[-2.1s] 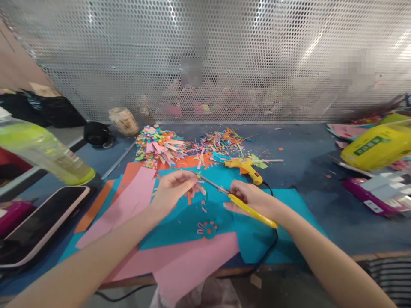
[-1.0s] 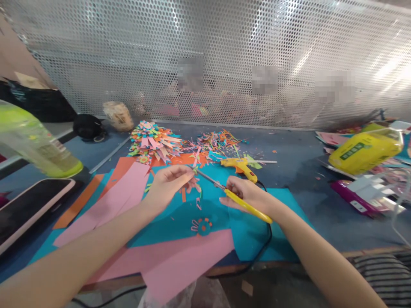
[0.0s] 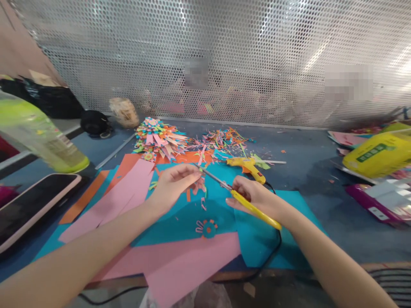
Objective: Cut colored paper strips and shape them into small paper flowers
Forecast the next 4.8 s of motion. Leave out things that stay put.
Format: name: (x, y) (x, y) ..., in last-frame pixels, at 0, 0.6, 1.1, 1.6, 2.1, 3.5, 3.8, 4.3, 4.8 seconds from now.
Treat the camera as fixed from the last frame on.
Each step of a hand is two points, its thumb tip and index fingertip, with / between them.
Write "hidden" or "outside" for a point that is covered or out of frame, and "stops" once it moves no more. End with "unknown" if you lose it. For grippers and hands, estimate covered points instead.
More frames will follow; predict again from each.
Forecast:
left hand: (201, 174)/(200, 176) (198, 171)/(198, 174) (199, 172)/(199, 174) (197, 171)/(197, 173) (199, 172)/(199, 174) (210, 193)/(198, 186) (205, 187)/(200, 189) (203, 148)/(200, 150) (199, 152)/(203, 143)
right hand: (225, 203)/(238, 197) (227, 203)/(239, 197) (226, 204)/(238, 197) (227, 203)/(239, 198) (228, 194)/(240, 192) (227, 192)/(241, 188) stops

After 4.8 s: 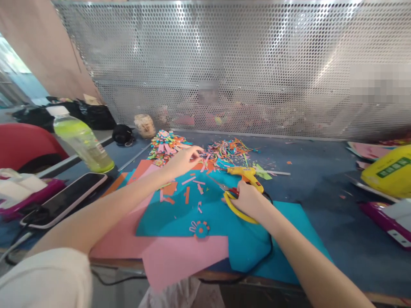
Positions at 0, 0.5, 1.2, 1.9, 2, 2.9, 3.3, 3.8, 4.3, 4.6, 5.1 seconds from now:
yellow-handled scissors: (229, 193) (228, 194) (227, 193) (227, 193) (227, 193) (228, 193) (232, 185) (235, 183) (235, 178) (238, 177) (232, 186)
pink paper strip: hidden hidden hidden hidden hidden (204, 160) (207, 151) (219, 144) (223, 147) (212, 154) (199, 164)
left hand: (200, 159)/(204, 152) (200, 192)/(204, 178) (185, 175)/(191, 164) (187, 176)/(192, 168) (181, 170)/(186, 160) (201, 165)/(208, 159) (200, 148)/(200, 149) (204, 148)/(204, 150) (213, 153)/(212, 154) (211, 156)/(211, 155) (196, 168)/(196, 167)
right hand: (225, 197)/(238, 193) (225, 197)/(237, 192) (226, 198)/(236, 193) (226, 198)/(237, 194) (226, 198)/(237, 194) (227, 198)/(237, 194) (223, 186)/(234, 191) (226, 176)/(229, 191) (227, 169)/(229, 185) (231, 164)/(232, 182) (224, 187)/(233, 190)

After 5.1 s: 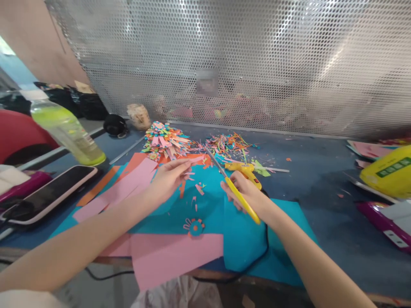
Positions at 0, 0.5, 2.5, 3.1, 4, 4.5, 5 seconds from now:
yellow-handled scissors: (229, 182) (225, 187) (229, 179) (228, 180) (223, 192) (222, 194) (219, 195)
notched pink paper sheet: (122, 188) (122, 188) (117, 187) (106, 160) (128, 135) (127, 142) (126, 140)
left hand: (191, 164)/(191, 162) (193, 168)/(192, 169) (142, 173)/(143, 164) (118, 140)/(119, 138) (127, 123)/(107, 113) (124, 131)/(104, 124) (122, 132)/(103, 124)
right hand: (221, 184)/(231, 187) (217, 192)/(229, 189) (219, 182)/(230, 181) (217, 185)/(228, 184) (215, 201)/(224, 193) stops

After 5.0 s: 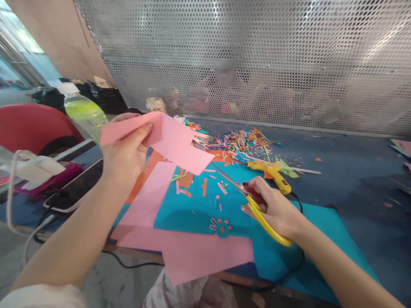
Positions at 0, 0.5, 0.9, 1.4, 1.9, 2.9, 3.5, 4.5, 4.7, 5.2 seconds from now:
notched pink paper sheet: (161, 137) (165, 140) (162, 138) (164, 139) (175, 147) (194, 150) (202, 158) (208, 161) (211, 165) (211, 168)
left hand: (152, 127)/(134, 118) (152, 129)/(137, 121) (151, 127)/(135, 120) (154, 128)/(137, 121) (163, 133)/(149, 126) (191, 153)/(188, 154) (206, 169)/(200, 151) (197, 160)/(200, 149) (202, 166)/(204, 154) (202, 168)/(205, 157)

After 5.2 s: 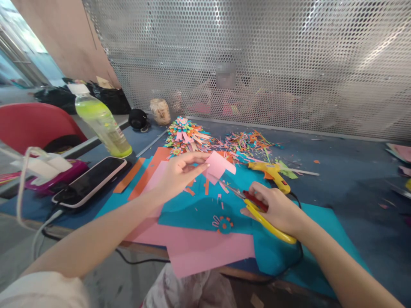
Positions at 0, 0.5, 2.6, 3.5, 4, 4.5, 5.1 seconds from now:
yellow-handled scissors: (248, 201) (248, 200) (245, 200) (242, 201) (245, 196) (247, 192) (262, 185)
notched pink paper sheet: (216, 166) (217, 164) (165, 180) (157, 182) stops
left hand: (206, 166)/(209, 156) (213, 182)/(215, 156) (143, 192)/(143, 182) unknown
right hand: (241, 209)/(257, 203) (242, 207)/(256, 202) (240, 206)/(254, 200) (240, 204)/(253, 201) (244, 199)/(256, 196) (245, 195)/(256, 192) (244, 195)/(256, 187)

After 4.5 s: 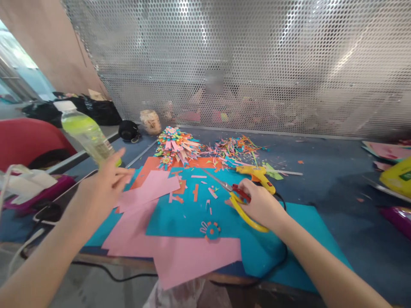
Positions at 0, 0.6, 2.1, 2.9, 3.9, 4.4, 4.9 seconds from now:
yellow-handled scissors: (234, 195) (244, 187) (234, 200) (242, 190) (245, 186) (244, 187) (242, 188)
small pink paper piece: hidden (217, 197) (219, 204) (221, 201) (224, 200) (226, 200) (225, 203)
right hand: (232, 199)/(242, 195) (228, 198)/(239, 190) (218, 209)/(231, 194) (223, 201)/(234, 189) (226, 198)/(238, 188) (226, 197)/(238, 188) (223, 200)/(237, 190)

